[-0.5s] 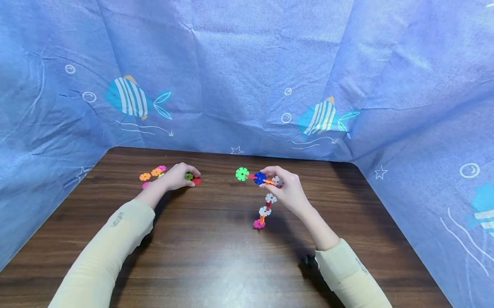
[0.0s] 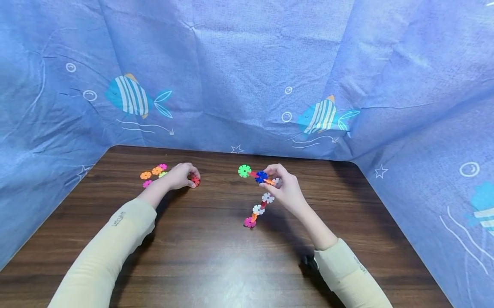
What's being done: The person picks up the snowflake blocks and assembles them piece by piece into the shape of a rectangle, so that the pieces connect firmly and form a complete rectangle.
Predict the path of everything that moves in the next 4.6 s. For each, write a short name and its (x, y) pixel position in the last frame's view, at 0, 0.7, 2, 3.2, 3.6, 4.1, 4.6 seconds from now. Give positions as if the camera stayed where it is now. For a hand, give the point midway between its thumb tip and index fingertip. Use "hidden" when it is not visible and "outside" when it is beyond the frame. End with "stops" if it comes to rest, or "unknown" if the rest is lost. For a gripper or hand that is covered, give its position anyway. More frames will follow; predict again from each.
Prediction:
multicolored snowflake block chain: (267, 190) (267, 192) (257, 201) (251, 209) stops
red snowflake block: (195, 181) (203, 171) (234, 174) (239, 185) (239, 186) (245, 187) (247, 188)
left hand: (196, 183) (202, 172) (234, 175) (237, 188) (238, 188) (244, 186) (247, 186)
right hand: (263, 179) (264, 179) (256, 185) (258, 198) (255, 192) (260, 189) (260, 189)

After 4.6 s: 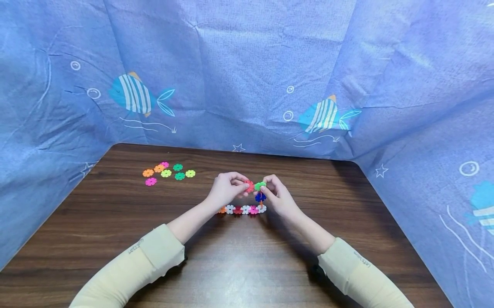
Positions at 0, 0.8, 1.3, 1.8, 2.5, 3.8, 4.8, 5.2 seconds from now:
red snowflake block: (249, 187) (252, 187) (253, 188) (255, 185) stops
lime yellow snowflake block: (191, 174) (191, 174) (191, 174) (191, 174) hidden (191, 174) (202, 171) (215, 173)
left hand: (249, 184) (251, 185) (253, 186) (247, 184) (205, 168) (192, 174) (200, 170) (213, 173)

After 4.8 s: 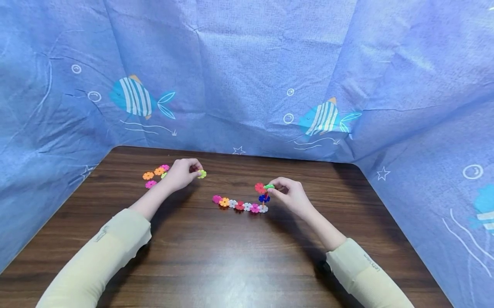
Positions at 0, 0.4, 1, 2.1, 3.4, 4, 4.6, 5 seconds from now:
lime yellow snowflake block: (202, 174) (215, 176) (235, 181) (247, 187) stops
left hand: (200, 173) (213, 175) (232, 181) (246, 188) (237, 184) (203, 171) (180, 173) (179, 177)

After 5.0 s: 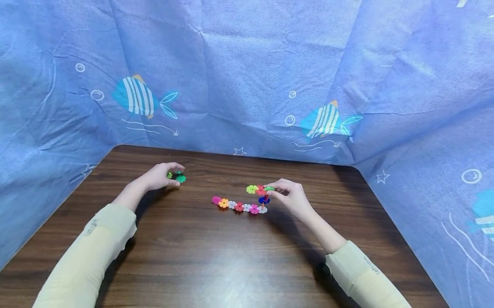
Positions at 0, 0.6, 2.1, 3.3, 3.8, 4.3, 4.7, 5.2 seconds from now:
green snowflake block: (181, 179) (180, 181) (205, 178) (239, 189) (243, 191) (246, 190) stops
left hand: (180, 177) (179, 181) (204, 175) (236, 185) (241, 187) (243, 187) stops
right hand: (266, 191) (266, 191) (266, 191) (265, 192) (265, 193) (255, 191) stops

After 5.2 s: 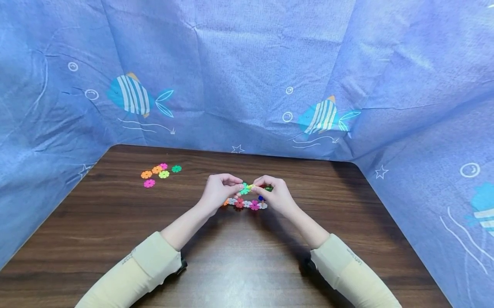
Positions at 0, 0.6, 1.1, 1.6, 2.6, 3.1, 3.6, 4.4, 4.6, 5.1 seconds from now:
pink snowflake block: (149, 183) (149, 183) (149, 183) (149, 183) (149, 183) (150, 183) (153, 179) (179, 170) (189, 172) (212, 177)
left hand: (243, 185) (237, 182) (219, 181) (185, 176) (153, 181) (151, 183) (153, 182) (180, 172) (189, 173) (211, 178)

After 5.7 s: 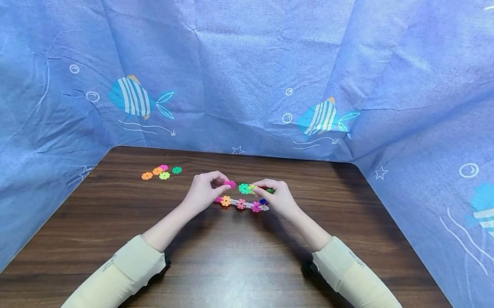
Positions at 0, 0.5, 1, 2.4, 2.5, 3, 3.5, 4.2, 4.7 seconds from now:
pink snowflake block: (230, 184) (233, 186) (233, 186) (237, 187) (237, 187) (239, 187) (240, 185) (243, 186) (244, 190)
left hand: (229, 186) (232, 188) (232, 189) (237, 189) (237, 189) (239, 189) (240, 188) (198, 165) (175, 167)

